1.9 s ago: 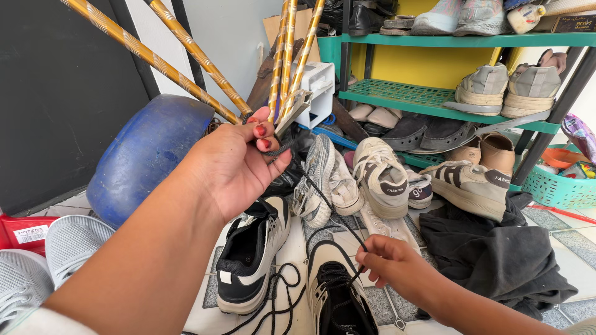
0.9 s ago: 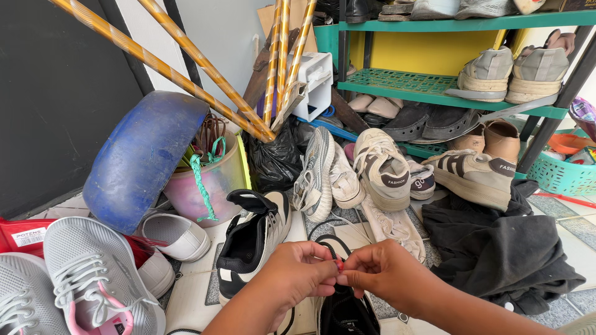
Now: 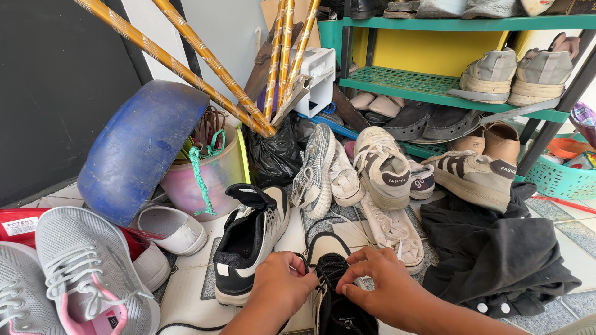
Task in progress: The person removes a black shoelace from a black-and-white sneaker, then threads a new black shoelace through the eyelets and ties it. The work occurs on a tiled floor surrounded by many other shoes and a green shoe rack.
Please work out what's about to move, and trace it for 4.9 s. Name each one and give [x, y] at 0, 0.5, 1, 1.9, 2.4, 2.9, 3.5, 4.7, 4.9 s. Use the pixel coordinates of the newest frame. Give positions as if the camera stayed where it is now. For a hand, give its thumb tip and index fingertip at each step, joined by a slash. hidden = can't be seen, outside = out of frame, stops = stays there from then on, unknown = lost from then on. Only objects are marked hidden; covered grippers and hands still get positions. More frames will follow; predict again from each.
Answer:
black shoelace: [326, 268] [326, 268] [324, 268] [327, 270] [365, 242] [367, 266] [370, 293] [353, 282] [354, 284]
left hand: [315, 275]/[303, 279] [313, 277]/[302, 281] [311, 287]/[301, 286] [325, 297]/[314, 276] [322, 300]/[319, 269] [332, 309]/[331, 301] [357, 309]/[338, 308] [355, 323]/[350, 313] [358, 324]/[350, 313]
right hand: [341, 292]/[343, 284] [343, 294]/[341, 293] [343, 297]/[337, 293] [337, 300]/[338, 297] [449, 186]/[440, 196] unknown

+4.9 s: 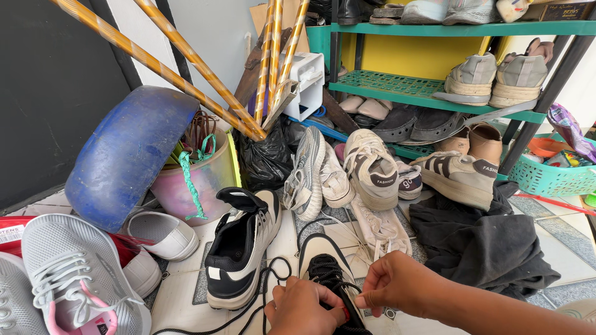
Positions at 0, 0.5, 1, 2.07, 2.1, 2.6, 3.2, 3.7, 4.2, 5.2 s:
black-and-white sneaker: [331, 285] [330, 286] [335, 288] [347, 287] [347, 287] [353, 283] [348, 283] stops
black shoelace: [343, 283] [331, 277] [329, 277] [380, 256] [382, 256] [386, 267] [349, 268] [331, 267] [323, 272] [320, 273]
left hand: [346, 322]/[339, 311] [345, 321]/[336, 310] [318, 302]/[318, 304] [337, 192]/[330, 189] [338, 214]/[332, 209] [371, 313]/[356, 317] [204, 98]/[209, 99] [291, 261]/[280, 251] [332, 292]/[323, 287] [327, 299]/[326, 295]
right hand: [359, 302]/[369, 304] [343, 302]/[357, 296] [340, 327]/[339, 308] [390, 211]/[386, 234] [399, 209]/[393, 230] [441, 211]/[428, 223] [458, 217]/[445, 222] [370, 261]/[359, 255] [352, 311]/[341, 296] [348, 311]/[340, 290]

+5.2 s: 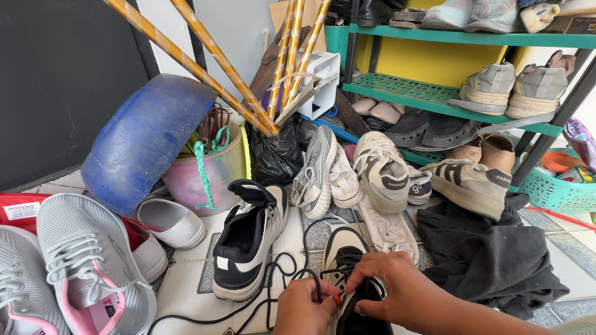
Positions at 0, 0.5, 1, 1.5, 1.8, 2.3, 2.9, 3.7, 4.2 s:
black-and-white sneaker: [354, 284] [355, 283] [354, 282] [355, 283] [359, 285] [365, 289] [363, 304] stops
black shoelace: [328, 273] [331, 267] [331, 268] [335, 267] [371, 256] [407, 264] [360, 261] [352, 263] [349, 268]
left hand: [334, 299]/[333, 295] [324, 291]/[324, 293] [329, 294]/[329, 294] [353, 307]/[329, 281] [338, 310]/[313, 281] [338, 316]/[331, 270] [345, 272]/[342, 281] [344, 273]/[347, 280] [346, 263]/[347, 276]
right hand: [358, 312]/[350, 291] [354, 309]/[347, 288] [352, 310]/[358, 301] [359, 297]/[361, 293] [441, 201]/[437, 204] [516, 194]/[507, 197] [365, 278]/[375, 296] [356, 263]/[357, 269] [355, 259]/[357, 277]

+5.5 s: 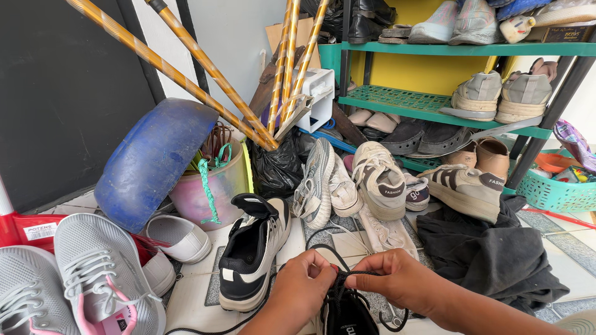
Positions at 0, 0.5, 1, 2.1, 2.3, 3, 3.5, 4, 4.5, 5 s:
black shoelace: [345, 274] [345, 265] [340, 268] [343, 274] [330, 275] [345, 284] [344, 287] [339, 278] [345, 278] [345, 282]
left hand: [336, 267]/[330, 276] [343, 263]/[345, 257] [331, 281]/[336, 280] [340, 273]/[341, 274] [264, 257]/[272, 270] [301, 293]/[269, 254] [318, 297]/[307, 300] [327, 270]/[337, 275] [339, 299]/[347, 263] [335, 300]/[344, 290]
right hand: [349, 279]/[353, 286] [350, 266]/[350, 276] [349, 272]/[350, 282] [356, 271]/[356, 278] [361, 266]/[360, 279] [366, 253]/[363, 274] [363, 256]/[360, 270] [351, 266]/[345, 280] [349, 278]/[349, 275] [346, 286]/[355, 302]

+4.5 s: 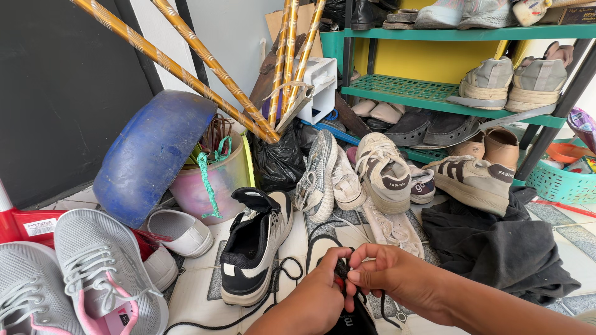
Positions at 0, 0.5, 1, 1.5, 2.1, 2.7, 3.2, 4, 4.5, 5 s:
black-and-white sneaker: [339, 294] [339, 294] [339, 294] [339, 294] [339, 294] [340, 292] [419, 235] [592, 209] [547, 238] [549, 238]
black shoelace: [345, 274] [344, 278] [346, 281] [344, 287] [337, 282] [337, 282] [401, 207] [574, 177] [545, 210] [567, 222]
left hand: [338, 295]/[347, 258] [334, 297]/[344, 287] [346, 291]/[335, 300] [302, 323]/[296, 323] [322, 312]/[298, 295] [338, 306]/[332, 280] [403, 254]/[381, 220] [564, 219]/[543, 189] [466, 288]/[460, 257] [363, 238]/[365, 235]
right hand: [348, 275]/[348, 271] [346, 282]/[355, 299] [348, 268]/[349, 288] [367, 259]/[371, 278] [366, 294]/[365, 281] [360, 314]/[362, 305] [425, 228]/[429, 216] outside [542, 244]/[533, 232] [387, 232]/[383, 229]

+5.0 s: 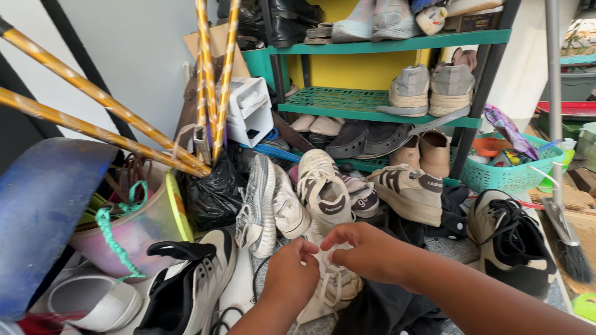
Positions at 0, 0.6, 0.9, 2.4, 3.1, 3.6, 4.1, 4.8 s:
black-and-white sneaker: [186, 288] [201, 290] [215, 293] [274, 301] [287, 320] [287, 320] [287, 320] [293, 315]
black shoelace: [223, 321] [223, 321] [223, 321] hidden [295, 276] [285, 281] [288, 287] [287, 274]
left hand: [309, 262]/[313, 257] [196, 303]/[187, 306] [220, 323]/[213, 328] outside/[273, 324] [291, 262]/[289, 269] [280, 262]/[275, 271] [287, 274]/[287, 275] [281, 293]/[284, 282]
right hand: [329, 258]/[327, 253] outside [289, 334]/[284, 324] [308, 306]/[278, 286] [313, 267]/[311, 256] [295, 275]/[292, 274] [296, 281]/[298, 290] [303, 293]/[309, 297]

